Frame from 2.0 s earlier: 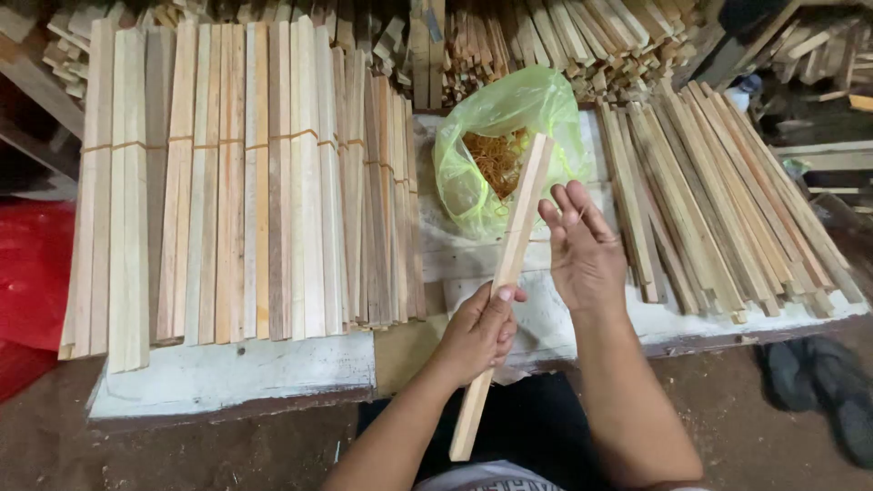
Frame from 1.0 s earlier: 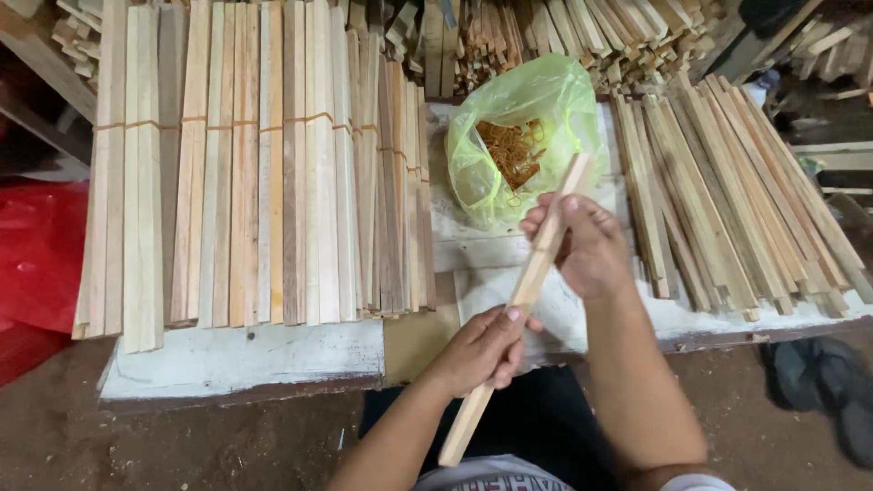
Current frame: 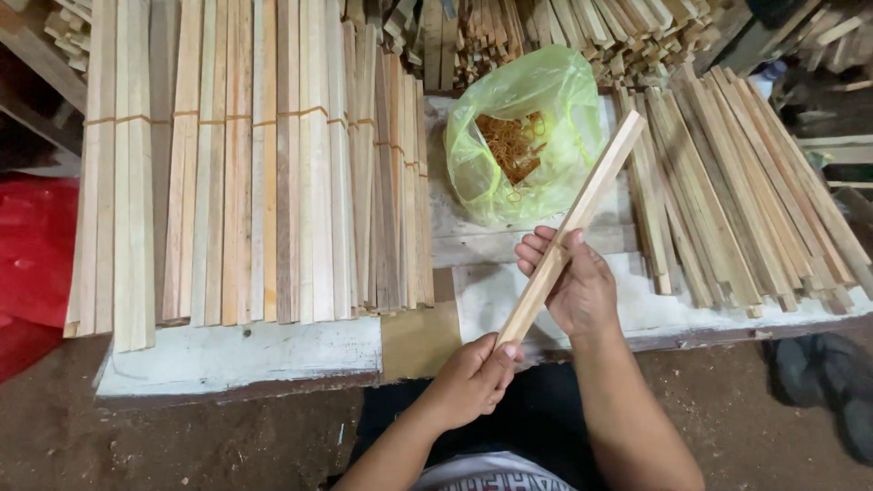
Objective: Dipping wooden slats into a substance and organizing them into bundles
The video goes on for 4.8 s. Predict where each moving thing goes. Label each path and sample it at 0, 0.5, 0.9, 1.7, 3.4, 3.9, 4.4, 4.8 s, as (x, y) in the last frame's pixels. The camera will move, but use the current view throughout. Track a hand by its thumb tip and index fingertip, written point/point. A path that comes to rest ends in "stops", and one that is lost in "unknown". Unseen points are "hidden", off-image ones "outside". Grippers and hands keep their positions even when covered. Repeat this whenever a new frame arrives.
tan wooden slat bundle: (561, 247) (555, 249) (549, 245) (193, 160) (159, 162) stops
greenish pale wooden slat bundle: (644, 191) (644, 191) (644, 191) (644, 191) (644, 191) (649, 190) (639, 218) (652, 217)
left hand: (512, 345)/(520, 363) (515, 344)/(521, 364) (510, 347)/(518, 364) (196, 352)/(157, 343) unknown
right hand: (576, 232)/(540, 231) (562, 244)/(544, 233) (582, 231)/(556, 221) (168, 106)/(204, 60) (638, 260)/(666, 250) (657, 290)/(665, 287) (740, 299)/(762, 298) (676, 324)/(670, 322)

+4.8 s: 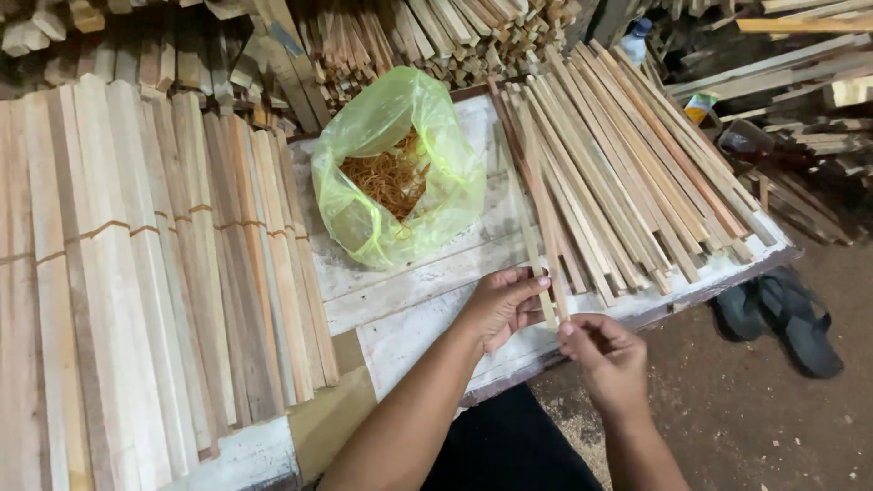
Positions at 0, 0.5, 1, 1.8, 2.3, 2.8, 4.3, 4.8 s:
greenish pale wooden slat bundle: (535, 218) (527, 178) (390, 230) (355, 268) (372, 266) (397, 277) (399, 342) (423, 365)
orange rubber band: hidden hidden hidden hidden (396, 253) (449, 299) (386, 289) (450, 266)
left hand: (547, 283)/(547, 278) (546, 312)/(547, 291) (390, 237)/(421, 242) (345, 256)/(372, 266) (377, 259)/(392, 259) (419, 296)/(419, 291) (395, 342)/(418, 368) (422, 387)/(430, 410)
right hand: (574, 329)/(569, 327) (547, 358)/(548, 332) (461, 430)/(467, 355) (422, 308)/(420, 286) (406, 256)/(399, 248) (441, 285)/(448, 299) (474, 296)/(483, 305) (451, 205)/(449, 196)

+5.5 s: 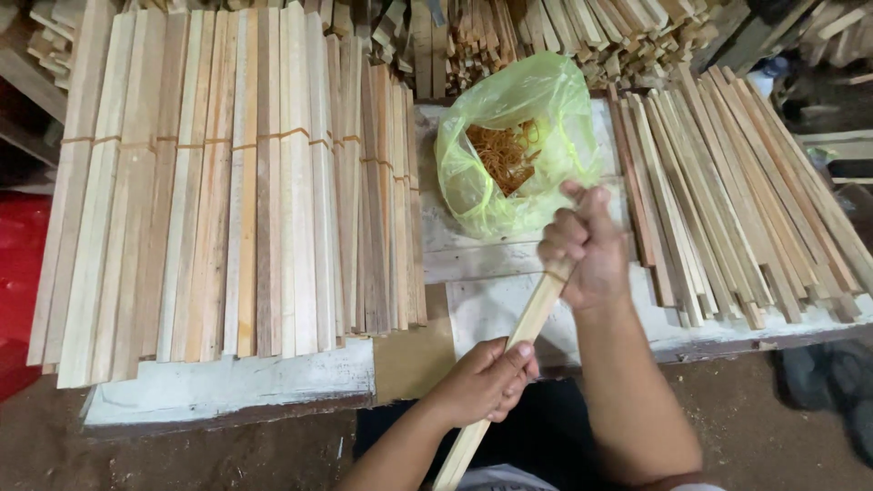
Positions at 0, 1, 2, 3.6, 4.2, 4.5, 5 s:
greenish pale wooden slat bundle: (518, 344) (530, 247) (168, 180) (177, 174) stops
cream wooden slat bundle: hidden hidden hidden (669, 188) (656, 184) (655, 217) (670, 235)
orange rubber band: (557, 276) (532, 245) (168, 134) (180, 129) stops
left hand: (525, 341)/(528, 372) (494, 354)/(506, 379) (163, 332)/(118, 325) (515, 407)/(495, 338) (665, 281)/(651, 275) (667, 285)/(658, 284) (668, 302)/(657, 295)
right hand: (594, 196)/(560, 197) (557, 234)/(527, 230) (138, 137)/(150, 101) (570, 240)/(580, 220) (672, 303)/(682, 301) (664, 327)/(683, 325) (697, 330)/(700, 321)

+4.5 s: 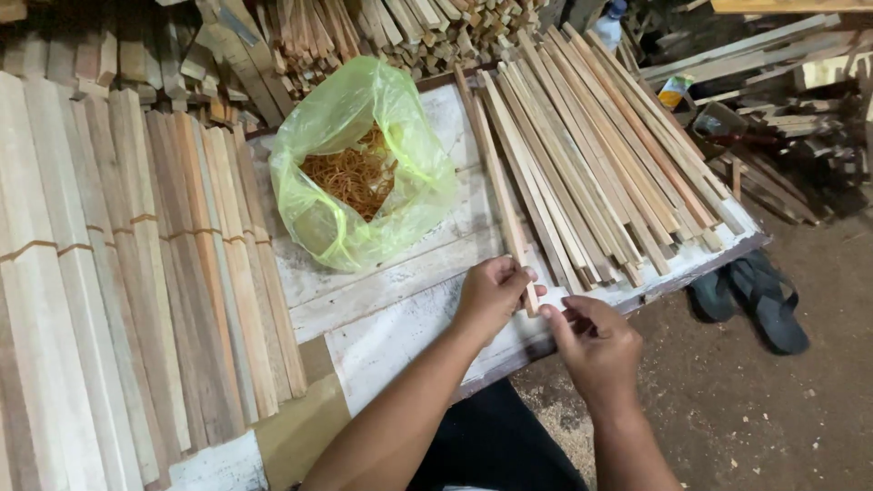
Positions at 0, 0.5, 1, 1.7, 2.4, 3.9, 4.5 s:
cream wooden slat bundle: (505, 207) (521, 224) (520, 210) (327, 269) (332, 296) (348, 318) (373, 379)
orange rubber band: hidden hidden hidden hidden (359, 223) (383, 314) (439, 222)
left hand: (532, 273)/(529, 271) (534, 293)/(529, 283) (531, 317)/(531, 300) (322, 248)/(348, 252) (324, 267)/(345, 269) (362, 302)/(376, 299) (379, 375)/(401, 390)
right hand: (542, 314)/(558, 307) (569, 311)/(572, 299) (532, 360)/(535, 332) (416, 453)/(420, 381) (370, 233)/(367, 217) (392, 316)/(393, 319) (452, 224)/(438, 183)

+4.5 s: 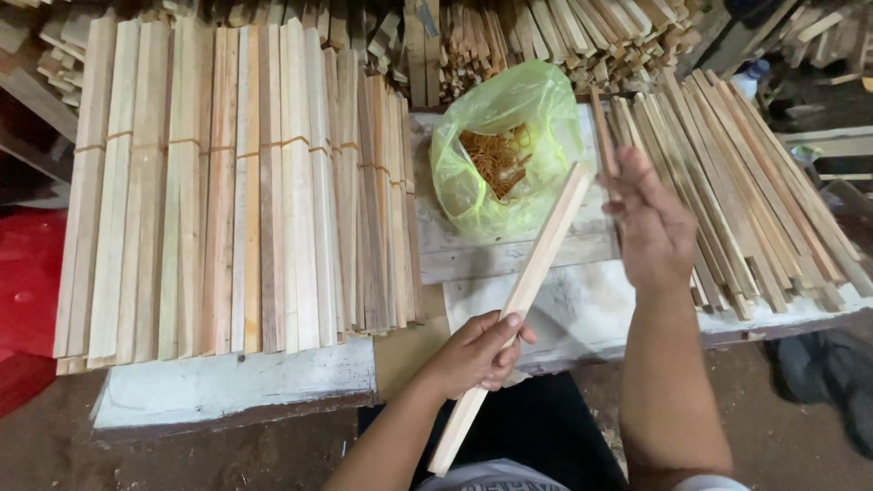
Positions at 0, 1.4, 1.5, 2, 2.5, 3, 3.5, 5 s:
cream wooden slat bundle: (511, 319) (506, 297) (505, 306) (505, 323) (553, 289) (537, 269) (471, 219) (214, 184)
orange rubber band: (610, 198) (520, 224) (529, 217) (562, 216) (603, 216) (544, 251) (472, 216) (215, 142)
left hand: (517, 317)/(528, 338) (511, 296)/(522, 314) (510, 306)/(519, 324) (514, 318)/(521, 342) (507, 363)/(517, 385) (500, 351)/(510, 372) (453, 345)/(473, 360) (501, 347)/(501, 341)
right hand: (621, 202)/(621, 163) (568, 220)/(573, 189) (554, 193)/(563, 168) (531, 203)/(521, 226) (658, 130)/(610, 131) (588, 211)/(529, 206) (474, 220)/(465, 206) (577, 232)/(582, 218)

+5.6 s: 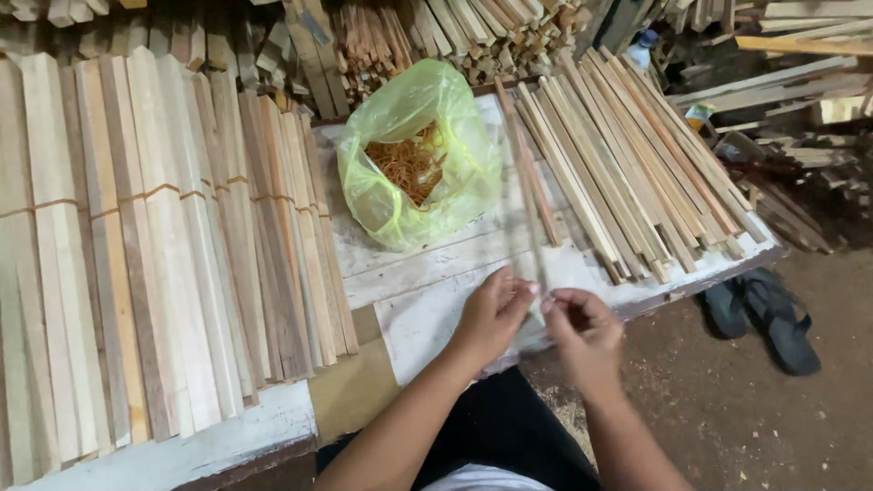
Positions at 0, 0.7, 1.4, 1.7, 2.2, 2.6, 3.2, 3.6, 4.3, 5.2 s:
light brown wooden slat bundle: (529, 218) (548, 237) (428, 190) (387, 213) (376, 247) (385, 270) (391, 275) (412, 330) (381, 319) (386, 363)
orange rubber band: hidden hidden hidden hidden hidden (418, 204) (425, 302) (511, 195) (400, 307) (423, 244)
left hand: (532, 292)/(520, 277) (522, 329)/(527, 306) (470, 293)/(477, 272) (421, 250)/(431, 234) (389, 250)/(408, 256) (397, 264)/(413, 274) (422, 293)/(426, 292) (415, 350)/(424, 369) (391, 326)/(410, 352) (397, 372)/(405, 398)
right hand: (541, 303)/(549, 294) (627, 277)/(637, 274) (499, 348)/(499, 328) (471, 364)/(470, 343) (442, 404)/(440, 342) (430, 216)/(427, 199) (463, 280)/(464, 300) (490, 207)/(497, 175) (427, 314)/(451, 318) (410, 187)/(415, 191)

